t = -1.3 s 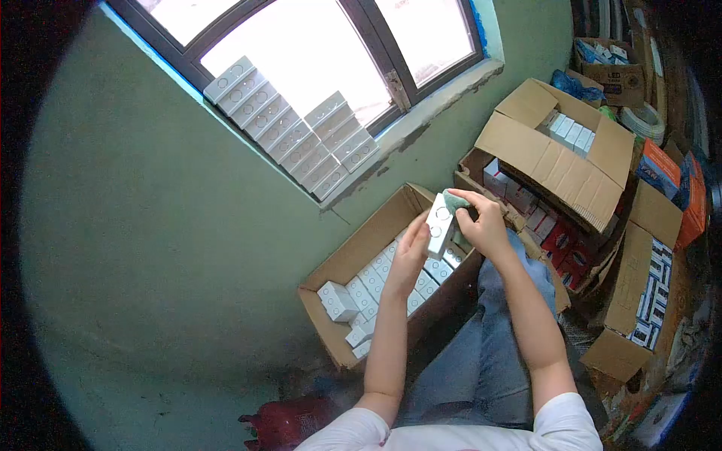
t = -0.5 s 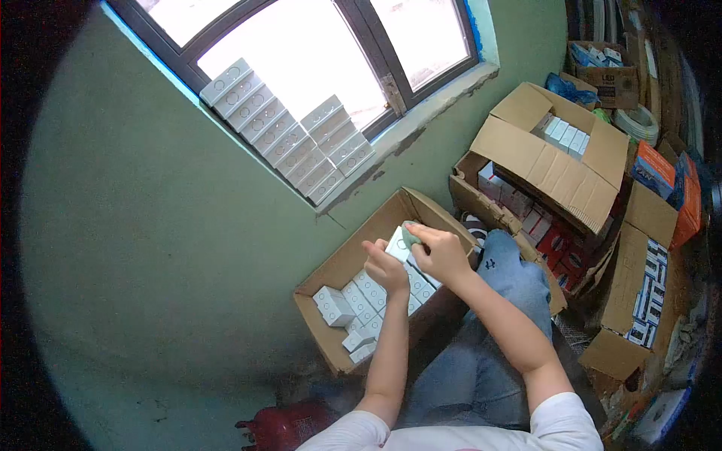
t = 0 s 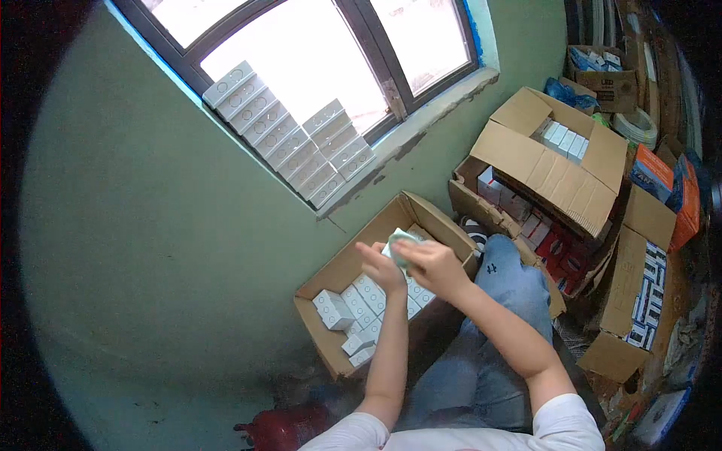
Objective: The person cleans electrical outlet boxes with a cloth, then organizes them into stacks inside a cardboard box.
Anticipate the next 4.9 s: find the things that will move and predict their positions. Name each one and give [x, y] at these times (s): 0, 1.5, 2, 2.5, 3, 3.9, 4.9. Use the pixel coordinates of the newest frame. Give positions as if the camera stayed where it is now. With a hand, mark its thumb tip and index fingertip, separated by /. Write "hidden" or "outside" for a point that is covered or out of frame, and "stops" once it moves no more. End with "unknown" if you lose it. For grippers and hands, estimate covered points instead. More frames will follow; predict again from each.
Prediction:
white plastic outlet box: [397, 247] [397, 244] [404, 250] [416, 231] [412, 235] [402, 234] [426, 243]
green cleaning cloth: [404, 248] [401, 245] [416, 242] [415, 240] [407, 246] [399, 242] [437, 220]
left hand: [357, 244]/[389, 255] [356, 246]/[389, 254] [376, 237]/[394, 245] [402, 241]/[413, 235] [379, 236]/[399, 242] [370, 233]/[387, 239] [415, 239]/[419, 232]
right hand: [411, 265]/[398, 244] [402, 265]/[394, 245] [423, 243]/[414, 230] [414, 257]/[411, 233] [416, 268]/[401, 249] [408, 267]/[391, 251] [442, 236]/[431, 215]

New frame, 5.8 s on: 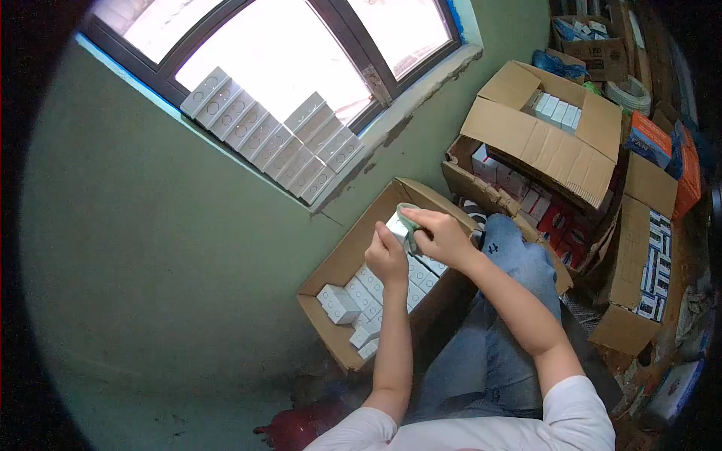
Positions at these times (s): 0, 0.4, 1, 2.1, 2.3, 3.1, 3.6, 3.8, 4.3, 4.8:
white plastic outlet box: [399, 230] [400, 233] [405, 228] [395, 222] [382, 226] [400, 230] [411, 246] [400, 235] [381, 241] [384, 239]
green cleaning cloth: [408, 223] [411, 215] [400, 228] [416, 230] [401, 228] [395, 226] [411, 210] [396, 237] [388, 252] [399, 221]
left hand: [381, 222]/[390, 231] [371, 231]/[397, 231] [374, 221]/[400, 234] [402, 231]/[392, 221] [378, 233]/[377, 221] [381, 232]/[400, 222] [387, 231]/[404, 225] [376, 230]/[397, 222] [360, 235]/[381, 225] [357, 233]/[375, 220]
right hand: [417, 232]/[404, 211] [416, 232]/[407, 211] [407, 252]/[395, 229] [416, 233]/[410, 218] [408, 242]/[399, 220] [408, 254]/[393, 236] [418, 235]/[404, 217] [406, 261]/[388, 247] [405, 267]/[384, 261] [406, 247]/[390, 229]

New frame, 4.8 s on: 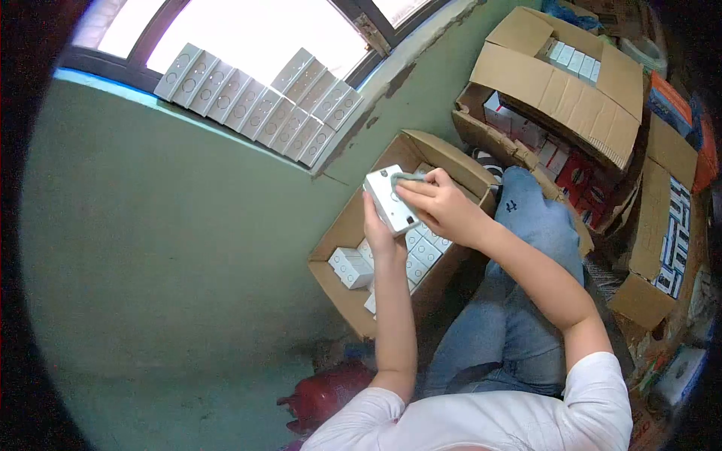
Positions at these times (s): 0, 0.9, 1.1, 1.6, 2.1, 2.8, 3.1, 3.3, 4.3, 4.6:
white plastic outlet box: [391, 200] [394, 216] [380, 209] [388, 206] [403, 200] [394, 186] [395, 193] [397, 200] [405, 211] [385, 204]
green cleaning cloth: [406, 180] [406, 190] [398, 205] [400, 198] [412, 178] [406, 194] [401, 189] [410, 177] [407, 181] [393, 212]
left hand: [361, 196]/[381, 179] [362, 213]/[380, 195] [354, 210]/[370, 193] [365, 207]/[381, 188] [380, 190]/[396, 178] [368, 181]/[384, 171] [369, 187]/[386, 176] [372, 192]/[388, 180] [381, 201]/[398, 190] [358, 200]/[378, 191]
right hand: [416, 209]/[397, 191] [417, 221]/[398, 198] [415, 235]/[394, 217] [412, 230]/[394, 207] [416, 210]/[402, 182] [416, 229]/[397, 206] [415, 221]/[395, 198] [422, 208]/[402, 184] [420, 213]/[400, 190] [413, 243]/[389, 225]

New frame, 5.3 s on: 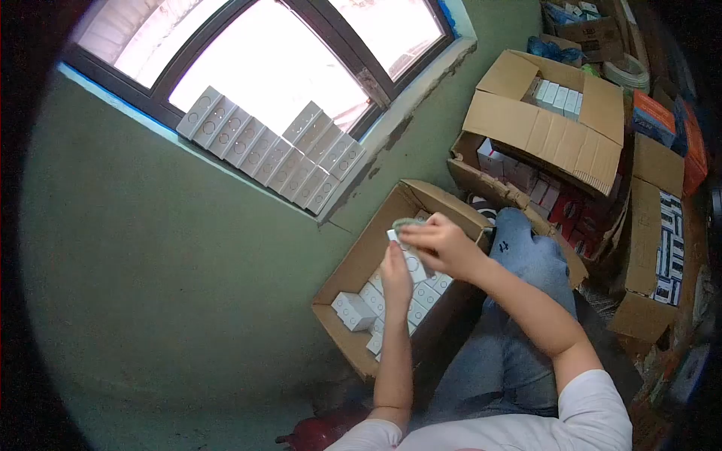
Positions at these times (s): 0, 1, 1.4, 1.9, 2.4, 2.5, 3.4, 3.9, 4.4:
white plastic outlet box: [411, 255] [420, 260] [416, 244] [405, 238] [400, 240] [397, 242] [398, 252] [402, 240] [409, 242]
green cleaning cloth: [407, 228] [434, 238] [438, 251] [400, 244] [397, 247] [396, 247] [418, 249] [412, 265] [418, 261]
left hand: [393, 242]/[405, 241] [412, 260]/[415, 261] [406, 259]/[407, 254] [379, 245]/[397, 240] [377, 254]/[392, 262] [377, 254]/[392, 262] [410, 261]/[390, 256] [400, 262]/[384, 239] [408, 263]/[389, 241]
right hand: [419, 252]/[402, 235] [437, 232]/[417, 230] [415, 257]/[417, 234] [410, 274]/[394, 250] [415, 276]/[391, 255] [414, 275]/[392, 254] [424, 259]/[414, 247] [418, 277]/[408, 260] [421, 267]/[413, 253]

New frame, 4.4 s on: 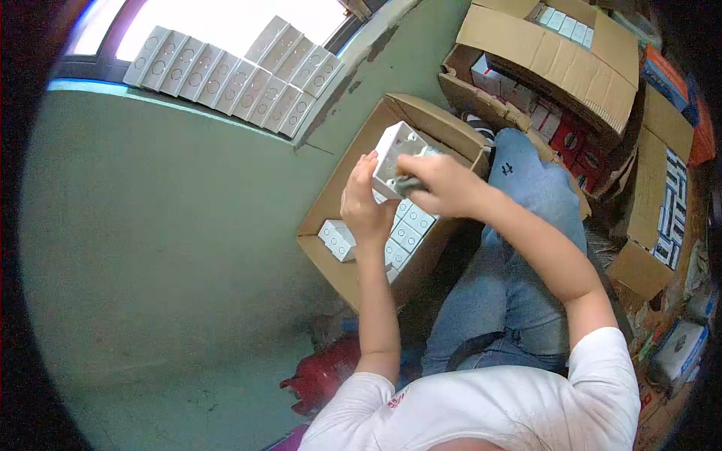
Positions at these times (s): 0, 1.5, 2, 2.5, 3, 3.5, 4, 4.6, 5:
white plastic outlet box: [399, 160] [412, 167] [429, 155] [405, 162] [392, 167] [365, 143] [254, 17] [253, 24] hidden
green cleaning cloth: [411, 182] [430, 134] [452, 129] [432, 154] [419, 150] [424, 139] [438, 142] [430, 145] [419, 136]
left hand: [399, 184]/[375, 159] [417, 192]/[403, 170] [431, 180]/[428, 158] [421, 184]/[384, 153] [405, 193]/[376, 151] [378, 164]/[339, 133] [256, 9]/outside outside [376, 97]/[364, 79]
right hand: [415, 189]/[404, 173] [433, 129]/[426, 129] [450, 117]/[441, 115] [432, 144]/[422, 132] [426, 176]/[417, 164] [437, 132]/[429, 120] [439, 131]/[444, 123] [429, 138]/[436, 125] [417, 126]/[416, 123]

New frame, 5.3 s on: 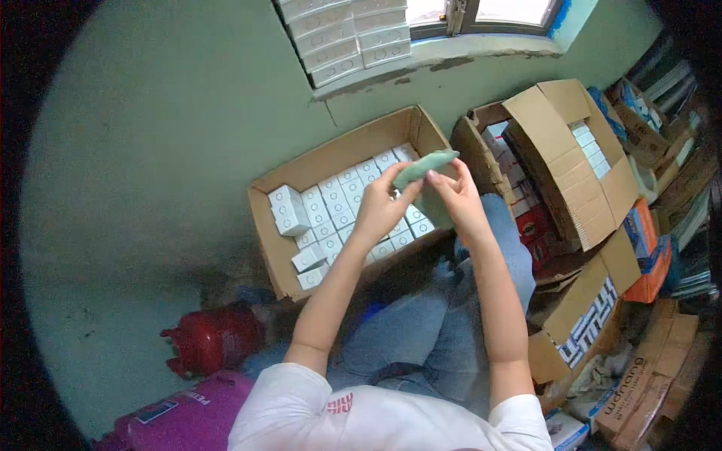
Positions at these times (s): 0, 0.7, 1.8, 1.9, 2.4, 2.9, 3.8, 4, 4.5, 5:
green cleaning cloth: [425, 171] [403, 192] [516, 159] [504, 153] [442, 153] [454, 135] [470, 136] [437, 160] [431, 143] [475, 134]
white plastic outlet box: [288, 210] [280, 207] [454, 140] [466, 139] [455, 136] [444, 141] [450, 149] [446, 138] [440, 129] [452, 143]
left hand: [422, 185]/[413, 170] [303, 205]/[282, 200] [457, 162]/[441, 147] [468, 160]/[451, 149] [448, 167]/[438, 152] [447, 169]/[433, 153] [452, 171]/[441, 160] [444, 164]/[434, 154] [442, 158]/[429, 148] [438, 147]/[448, 147]
right hand: [431, 173]/[441, 157] [395, 179]/[408, 177] [527, 150]/[537, 133] [512, 146]/[522, 133] [458, 171]/[450, 150] [465, 157]/[456, 126] [476, 159]/[468, 127] [450, 186]/[429, 159] [443, 166]/[429, 143] [484, 148]/[472, 118]

